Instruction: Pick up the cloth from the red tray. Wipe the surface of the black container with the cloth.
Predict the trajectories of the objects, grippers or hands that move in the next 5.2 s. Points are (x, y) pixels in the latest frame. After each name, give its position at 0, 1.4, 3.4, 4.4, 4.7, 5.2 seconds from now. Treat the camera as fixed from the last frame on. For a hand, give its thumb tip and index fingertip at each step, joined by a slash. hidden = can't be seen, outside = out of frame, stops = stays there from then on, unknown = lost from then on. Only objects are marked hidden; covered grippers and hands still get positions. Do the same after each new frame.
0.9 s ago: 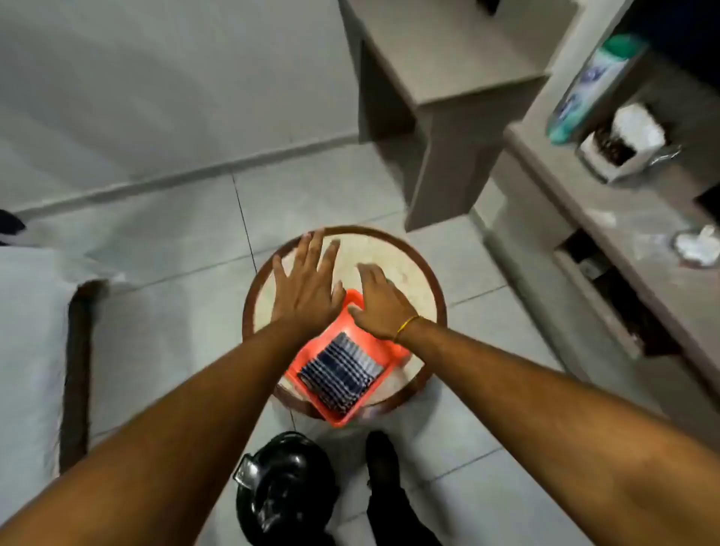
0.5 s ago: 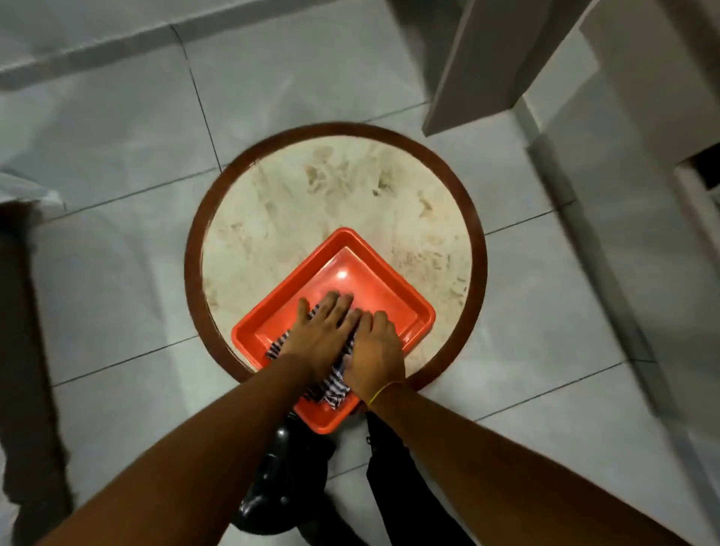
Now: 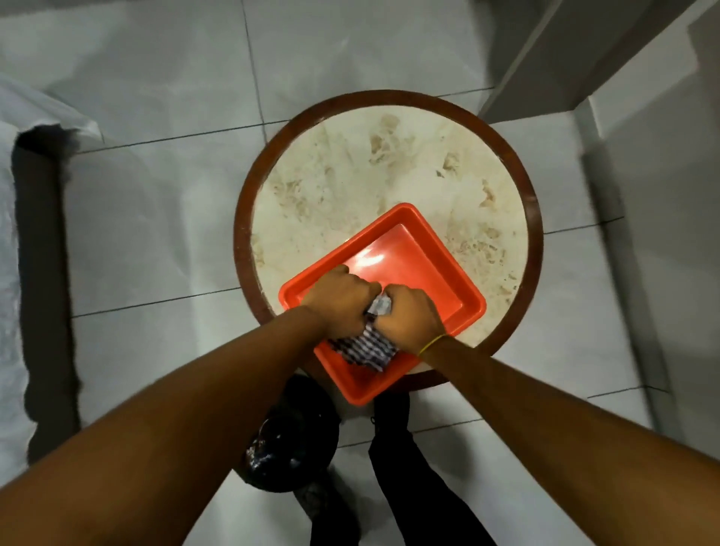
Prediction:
dark blue and white checked cloth: (367, 335) (262, 419) (278, 472) (268, 452) (267, 457) (288, 475)
left hand: (367, 316)/(367, 303) (219, 388)/(227, 390) (252, 383)/(254, 395) (259, 384)/(253, 392) (260, 387)/(254, 394) (259, 387)/(254, 398)
right hand: (372, 314)/(385, 316) (244, 435)/(237, 404) (278, 477)/(315, 442) (244, 472)/(242, 441) (247, 483)/(235, 454) (300, 493)/(269, 500)

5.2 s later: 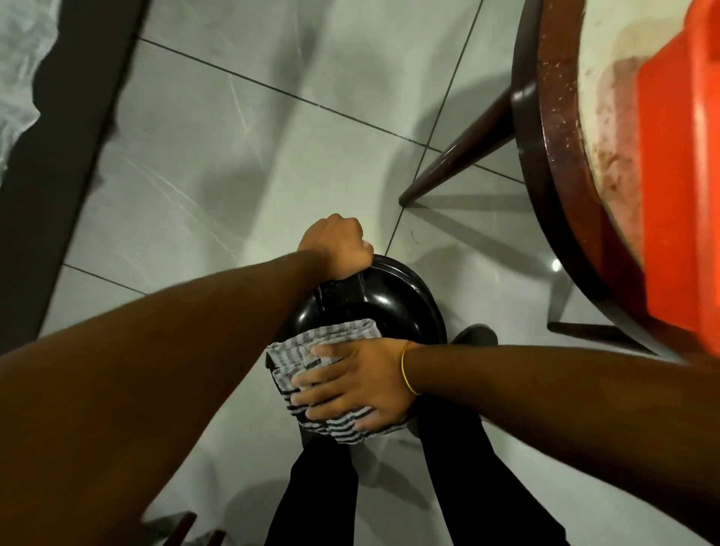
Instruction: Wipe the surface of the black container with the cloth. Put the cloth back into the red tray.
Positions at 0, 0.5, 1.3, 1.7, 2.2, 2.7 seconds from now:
dark blue and white checked cloth: (335, 379) (359, 302) (347, 325) (339, 359) (350, 367) (475, 281)
left hand: (360, 245)/(347, 255) (354, 221)/(350, 251) (360, 218)/(349, 265) (339, 233)/(339, 270) (354, 354)/(353, 301) (441, 292)/(450, 287)
right hand: (352, 415)/(305, 398) (325, 300)/(364, 261) (327, 373)/(304, 338) (347, 401)/(309, 381) (363, 352)/(372, 299) (497, 310)/(494, 269)

